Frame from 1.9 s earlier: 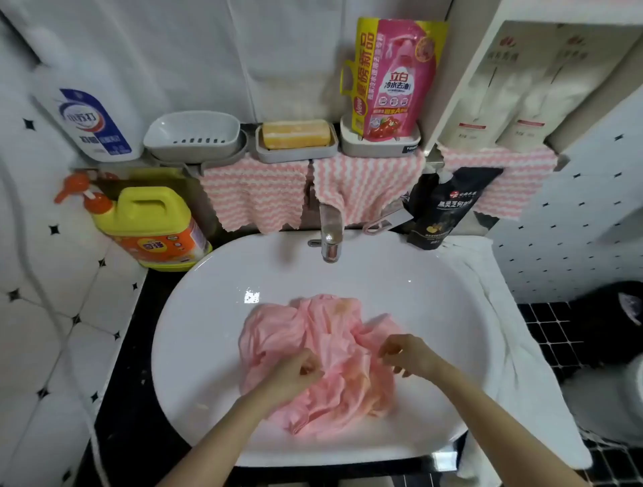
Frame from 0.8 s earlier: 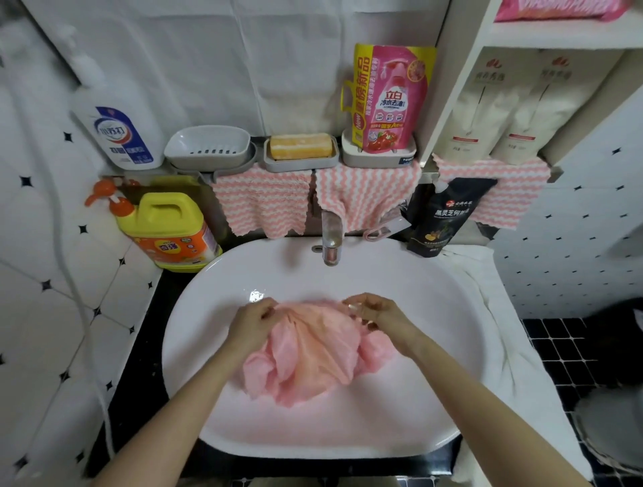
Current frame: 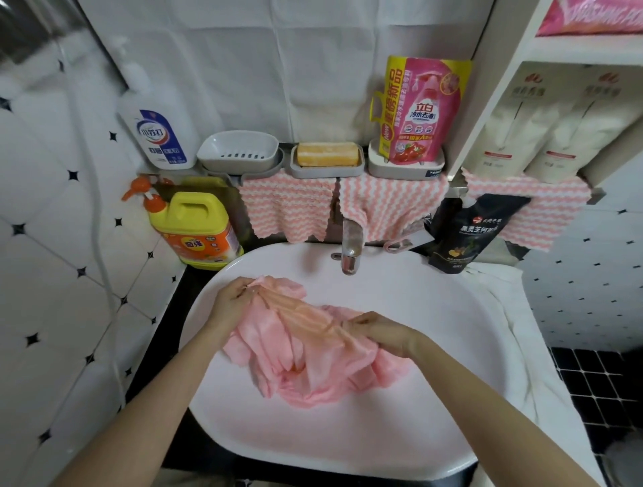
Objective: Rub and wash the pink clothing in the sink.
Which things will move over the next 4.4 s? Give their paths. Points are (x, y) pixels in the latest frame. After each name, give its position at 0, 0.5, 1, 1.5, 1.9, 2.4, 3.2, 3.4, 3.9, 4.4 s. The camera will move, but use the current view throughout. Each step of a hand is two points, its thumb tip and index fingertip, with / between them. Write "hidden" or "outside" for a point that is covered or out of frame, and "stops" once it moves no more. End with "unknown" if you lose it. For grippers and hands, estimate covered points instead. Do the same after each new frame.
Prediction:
pink clothing: (306, 343) (325, 358) (318, 348) (326, 364) (319, 352) (354, 351) (317, 340) (300, 332) (312, 338) (302, 354)
left hand: (255, 290)/(262, 288) (304, 373)/(304, 352) (256, 342)/(246, 347) (318, 343)/(332, 325) (295, 307)/(302, 303) (281, 340)/(299, 326) (223, 302)/(229, 304) (182, 292)/(194, 302) (239, 303)/(251, 301) (281, 347)/(289, 348)
right hand: (337, 324)/(332, 332) (353, 332)/(350, 337) (385, 314)/(378, 306) (322, 331)/(319, 327) (365, 263)/(367, 268) (369, 295)/(366, 309) (405, 364)/(409, 347) (450, 331)/(453, 328) (391, 300)/(394, 297) (316, 326)/(313, 334)

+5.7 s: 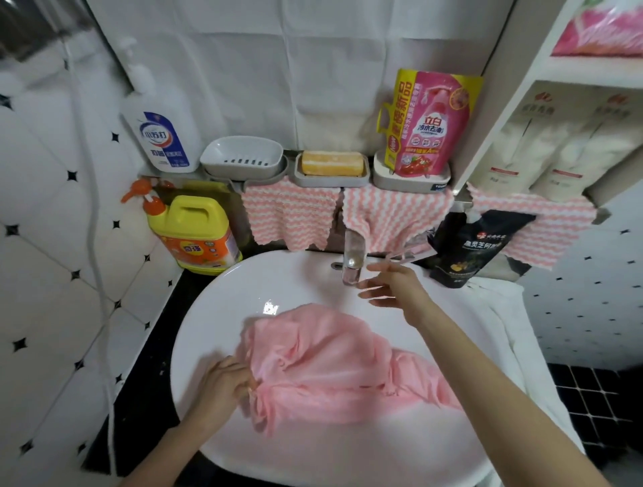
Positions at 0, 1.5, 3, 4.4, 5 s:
pink clothing: (330, 367) (325, 359) (302, 360) (314, 359) (316, 368)
left hand: (243, 398)/(251, 392) (233, 374)/(233, 376) (242, 327)/(243, 331) (239, 332)/(238, 343) (243, 340)/(242, 348)
right hand: (376, 284)/(370, 274) (369, 324)/(379, 319) (309, 410)/(320, 359) (388, 340)/(381, 333) (366, 340)/(359, 342)

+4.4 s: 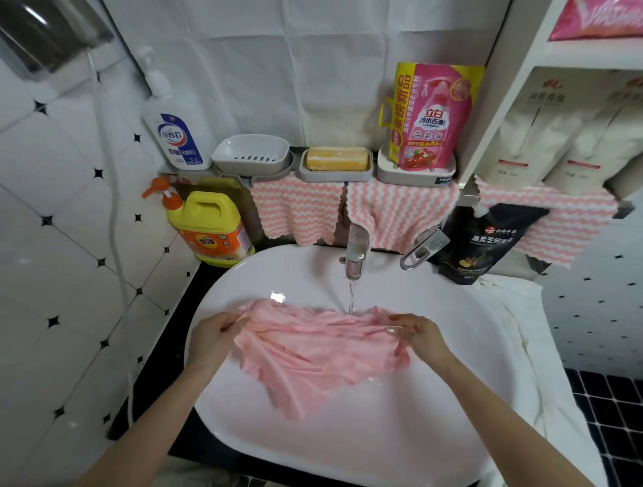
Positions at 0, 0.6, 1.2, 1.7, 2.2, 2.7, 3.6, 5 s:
pink clothing: (316, 349) (319, 359) (316, 356) (316, 355) (321, 371) (344, 389) (315, 380) (313, 367)
left hand: (245, 321)/(244, 331) (249, 328)/(248, 336) (247, 321)/(244, 338) (245, 322)/(243, 335) (270, 358)/(271, 362) (299, 439)/(306, 431) (286, 420)/(284, 418) (298, 395)/(292, 398)
right hand: (392, 335)/(385, 328) (371, 335)/(364, 336) (360, 351)/(360, 352) (388, 305)/(387, 302) (344, 361)/(337, 356) (329, 398)/(328, 381) (325, 359)/(346, 335) (326, 370)/(334, 358)

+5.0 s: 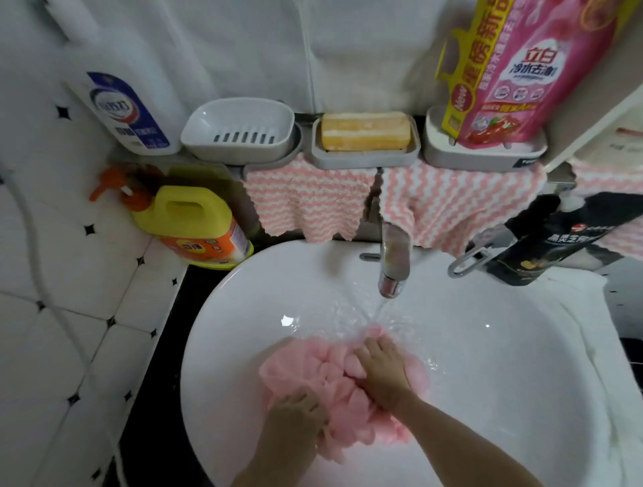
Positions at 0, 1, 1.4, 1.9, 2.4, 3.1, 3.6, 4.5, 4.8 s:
pink clothing: (337, 390) (347, 373) (351, 369) (359, 382) (351, 376) (348, 375) (347, 376) (344, 374) (353, 375)
chrome faucet handle: (482, 251) (482, 251) (482, 251) (482, 251) (482, 251) (482, 251) (480, 250) (478, 249) (463, 251)
left hand: (327, 442)/(319, 441) (330, 407)/(328, 411) (307, 359)/(311, 354) (297, 340)/(298, 355) (275, 342)/(278, 359) (275, 341)/(278, 350) (273, 338)/(277, 347) (278, 328)/(280, 326) (289, 329)/(291, 328)
right hand: (349, 386)/(356, 368) (352, 401)/(365, 359) (355, 332)/(364, 316) (436, 310)/(435, 304) (467, 322)/(446, 317) (448, 280)/(446, 285) (453, 282)/(446, 283) (447, 274)/(452, 280) (437, 272)/(437, 282)

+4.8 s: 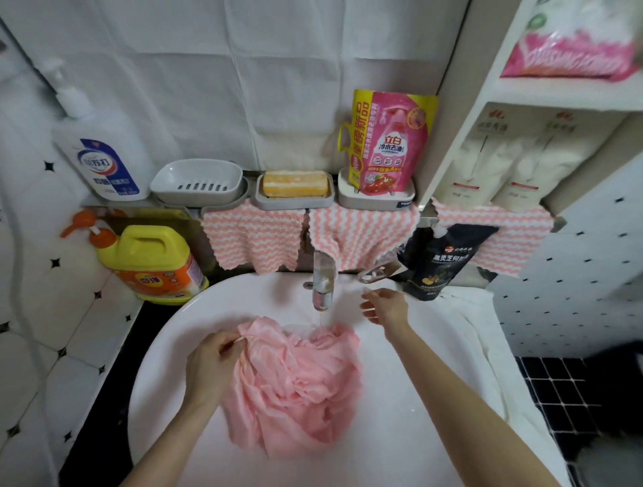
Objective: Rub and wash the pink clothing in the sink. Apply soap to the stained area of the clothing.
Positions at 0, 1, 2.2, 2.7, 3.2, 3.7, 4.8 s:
pink clothing: (295, 384) (306, 348) (290, 389) (291, 392) (303, 393) (321, 394) (301, 393)
yellow soap bar: (295, 184) (295, 184) (293, 188) (286, 187) (391, 270) (489, 321) (483, 313)
gray rectangular soap dish: (295, 198) (295, 198) (293, 202) (281, 200) (387, 281) (485, 328) (483, 331)
left hand: (239, 346)/(240, 345) (266, 334)/(267, 325) (251, 369)/(252, 367) (253, 368)/(259, 360) (274, 378)/(280, 381) (304, 382)/(307, 387) (259, 364)/(260, 370)
right hand: (364, 292)/(365, 301) (416, 160)/(407, 146) (277, 197)/(283, 174) (276, 215)/(297, 168) (377, 296)/(399, 252) (464, 329)/(501, 321) (470, 325)/(502, 322)

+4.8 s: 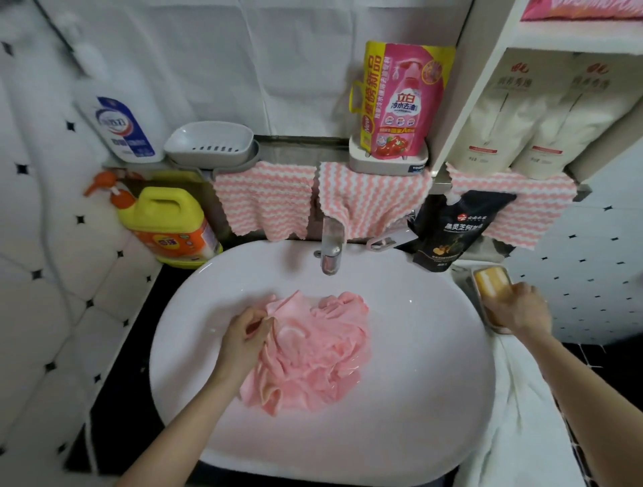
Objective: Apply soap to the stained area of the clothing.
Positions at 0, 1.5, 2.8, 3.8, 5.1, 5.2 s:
pink clothing: (306, 351) (294, 356) (284, 355) (266, 361) (264, 359) (260, 359)
yellow soap bar: (494, 287) (258, 333) (239, 385) (232, 397) (221, 408) (254, 405)
left hand: (267, 323)/(268, 328) (257, 323)/(266, 320) (190, 384)/(186, 399) (167, 398)/(167, 401) (147, 387)/(149, 393) (141, 384)/(143, 390)
right hand: (480, 299)/(514, 297) (261, 349)/(265, 302) (235, 401)/(236, 362) (234, 412)/(241, 386) (215, 429)/(214, 392) (251, 417)/(246, 390)

